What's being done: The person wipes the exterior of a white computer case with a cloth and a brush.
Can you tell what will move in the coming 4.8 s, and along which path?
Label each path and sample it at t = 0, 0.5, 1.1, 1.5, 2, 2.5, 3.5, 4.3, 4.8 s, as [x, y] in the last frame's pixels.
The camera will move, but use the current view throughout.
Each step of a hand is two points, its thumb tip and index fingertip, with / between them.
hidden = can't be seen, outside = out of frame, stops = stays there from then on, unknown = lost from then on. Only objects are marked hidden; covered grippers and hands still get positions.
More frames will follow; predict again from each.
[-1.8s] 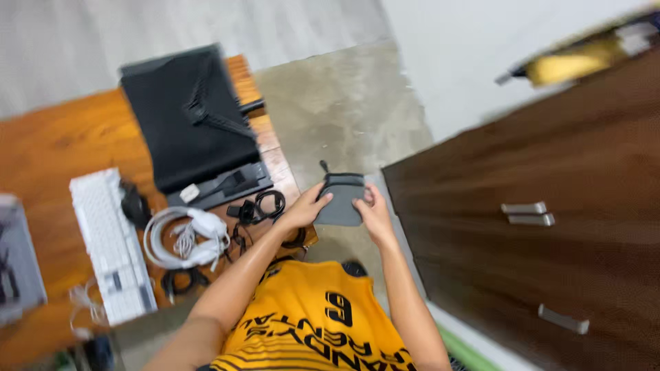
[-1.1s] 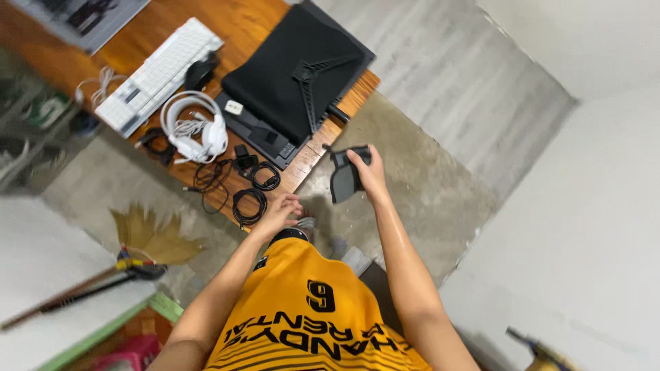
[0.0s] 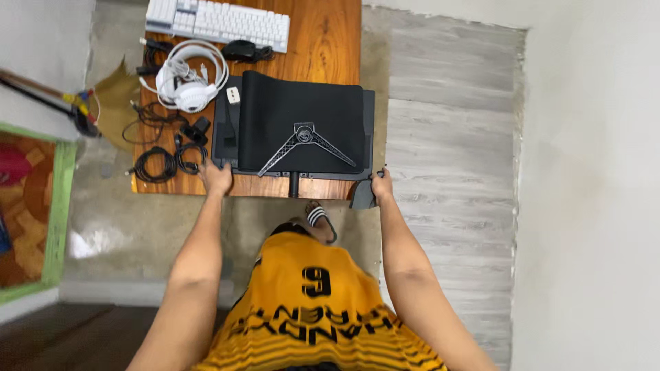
gray cleaning cloth with yellow lining: [363, 194] [379, 172] [384, 117] [369, 78] [348, 54] [352, 47] [346, 62] [287, 136] [271, 154]
black monitor with stand and mouse pad: [295, 126] [303, 119] [306, 110] [299, 98] [288, 93] [291, 88] [288, 77] [293, 139] [293, 139]
left hand: [229, 160]/[204, 153] [239, 162]/[220, 161] [276, 175]/[269, 183] [292, 168]/[295, 176] [300, 163]/[302, 167] [305, 158]/[301, 163] [306, 153]/[287, 156] [289, 148]/[278, 144] [262, 179]/[256, 171]
right hand: [371, 170]/[380, 163] [381, 148]/[381, 144] [385, 92]/[383, 86] [368, 56]/[365, 53] [344, 31]/[341, 25] [344, 22]/[342, 16] [346, 43]/[352, 18] [283, 146]/[275, 129] [266, 168]/[250, 154]

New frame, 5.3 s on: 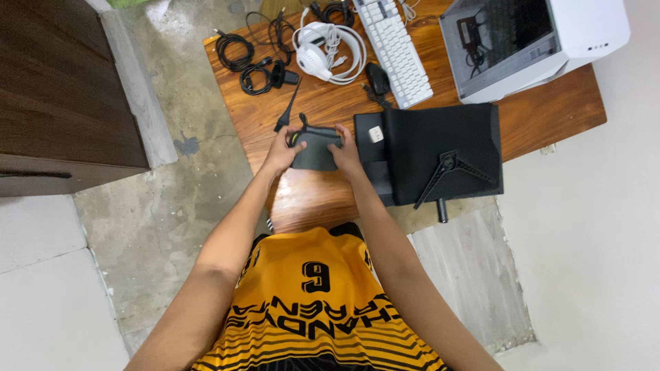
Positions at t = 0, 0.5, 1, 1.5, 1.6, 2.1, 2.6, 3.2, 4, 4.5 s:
gray cleaning cloth with yellow lining: [316, 149] [317, 145] [244, 152] [266, 168] [279, 167] [337, 163] [363, 63] stops
white computer case: [531, 45] [531, 45] [531, 45] [531, 45] [531, 45] [531, 45] [531, 45] [541, 27] outside outside
black long-handled brush: [287, 111] [287, 111] [287, 111] [182, 102] [185, 101] [185, 104] [185, 104] [185, 104] [185, 104] hidden
left hand: [306, 144]/[300, 129] [293, 143]/[289, 130] [190, 146]/[176, 133] [194, 133]/[170, 115] [201, 127]/[175, 108] [326, 161]/[316, 141] [400, 130]/[387, 110] [457, 53]/[443, 36] outside [193, 4]/outside
right hand: [329, 144]/[336, 123] [324, 134]/[323, 112] [239, 142]/[220, 123] [264, 157]/[249, 140] [285, 159]/[272, 141] [357, 154]/[351, 132] [492, 123]/[491, 114] [527, 58]/[506, 50] outside [329, 5]/outside

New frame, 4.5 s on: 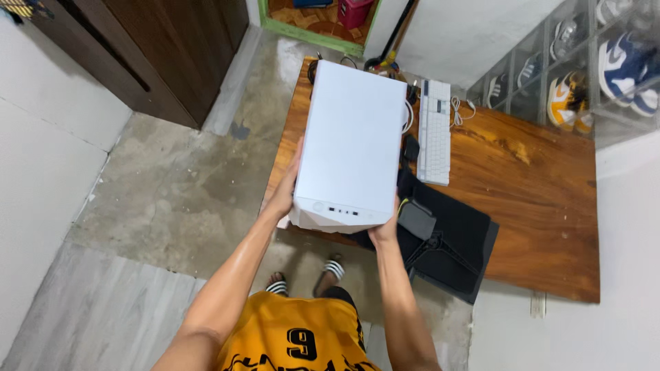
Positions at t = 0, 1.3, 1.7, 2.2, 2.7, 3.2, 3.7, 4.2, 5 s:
gray cleaning cloth with yellow lining: [417, 220] [417, 220] [402, 249] [401, 249] [455, 261] [466, 294] [463, 268] [427, 215] [435, 224]
white computer case: [351, 144] [294, 152] [302, 175] [342, 201] [414, 200] [458, 215] [455, 193] [445, 188] [445, 188]
left hand: [298, 161]/[302, 139] [247, 170]/[256, 159] [246, 164]/[253, 154] [320, 187]/[305, 147] [394, 196]/[376, 151] [436, 200]/[450, 160] [439, 190]/[454, 155] [452, 174]/[464, 150] [459, 166]/[469, 155]
right hand: [397, 192]/[380, 177] [338, 185]/[338, 167] [387, 268]/[397, 248] [408, 257]/[410, 253] [454, 264]/[453, 254] [454, 289]/[459, 283] [452, 266]/[465, 260] [409, 199]/[429, 192] [420, 204]/[447, 195]

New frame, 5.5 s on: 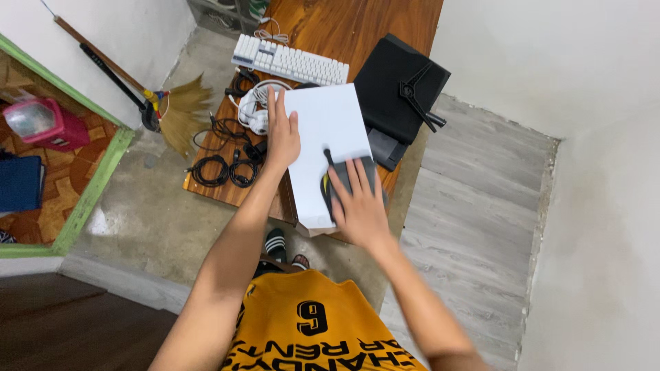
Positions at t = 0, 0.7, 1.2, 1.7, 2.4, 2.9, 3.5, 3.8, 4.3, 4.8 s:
gray cleaning cloth with yellow lining: [352, 185] [323, 141] [325, 101] [303, 94] [354, 155] [355, 154] [323, 166] [352, 201] [340, 198] [382, 196]
left hand: [294, 111]/[281, 88] [293, 106]/[276, 86] [295, 107]/[275, 87] [282, 105]/[268, 87] [302, 109]/[284, 88] [303, 111]/[286, 88] [291, 108]/[278, 87] [293, 110]/[278, 88] [286, 108]/[271, 86] [290, 122]/[275, 101]
right hand: [335, 203]/[332, 171] [310, 154]/[300, 128] [305, 112]/[305, 85] [281, 111]/[279, 83] [341, 165]/[343, 136] [345, 162]/[347, 135] [309, 188]/[300, 154] [342, 219]/[336, 190] [324, 218]/[326, 184] [384, 201]/[385, 180]

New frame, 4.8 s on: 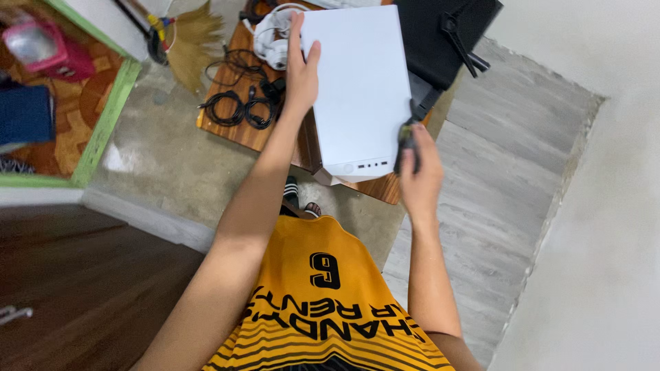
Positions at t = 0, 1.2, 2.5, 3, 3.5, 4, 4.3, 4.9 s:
gray cleaning cloth with yellow lining: [408, 144] [412, 128] [373, 93] stops
white computer case: [356, 93] [354, 120] stops
black long-handled brush: hidden [268, 119] [435, 156] [397, 157] [439, 157] [417, 164] stops
left hand: [316, 44]/[300, 15] [267, 146]/[267, 132] [346, 94]/[348, 79] [358, 95]/[353, 68] [353, 94]/[352, 72] stops
right hand: [410, 151]/[415, 127] [410, 128]/[420, 112] [429, 154]/[420, 153] [393, 160]/[390, 158] [427, 158]/[423, 159] [411, 159]/[407, 162] stops

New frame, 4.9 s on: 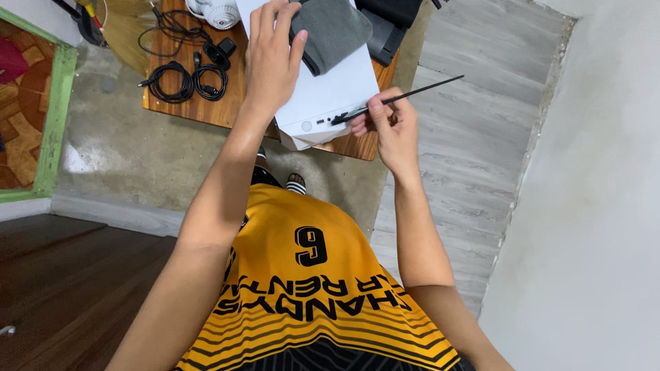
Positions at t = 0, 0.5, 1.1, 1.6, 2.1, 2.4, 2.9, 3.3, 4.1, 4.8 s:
black long-handled brush: [384, 103] [379, 105] [325, 111] [341, 102] [343, 102] [337, 110] [358, 98] [377, 91] [360, 100] [399, 54]
right hand: [377, 100]/[372, 105] [360, 103]/[363, 109] [324, 105]/[328, 112] [333, 91]/[334, 109] [329, 94]/[333, 113] [326, 106]/[325, 114] [338, 96]/[349, 107] [364, 87]/[367, 96] [351, 103]/[350, 100] [378, 69]/[376, 68]

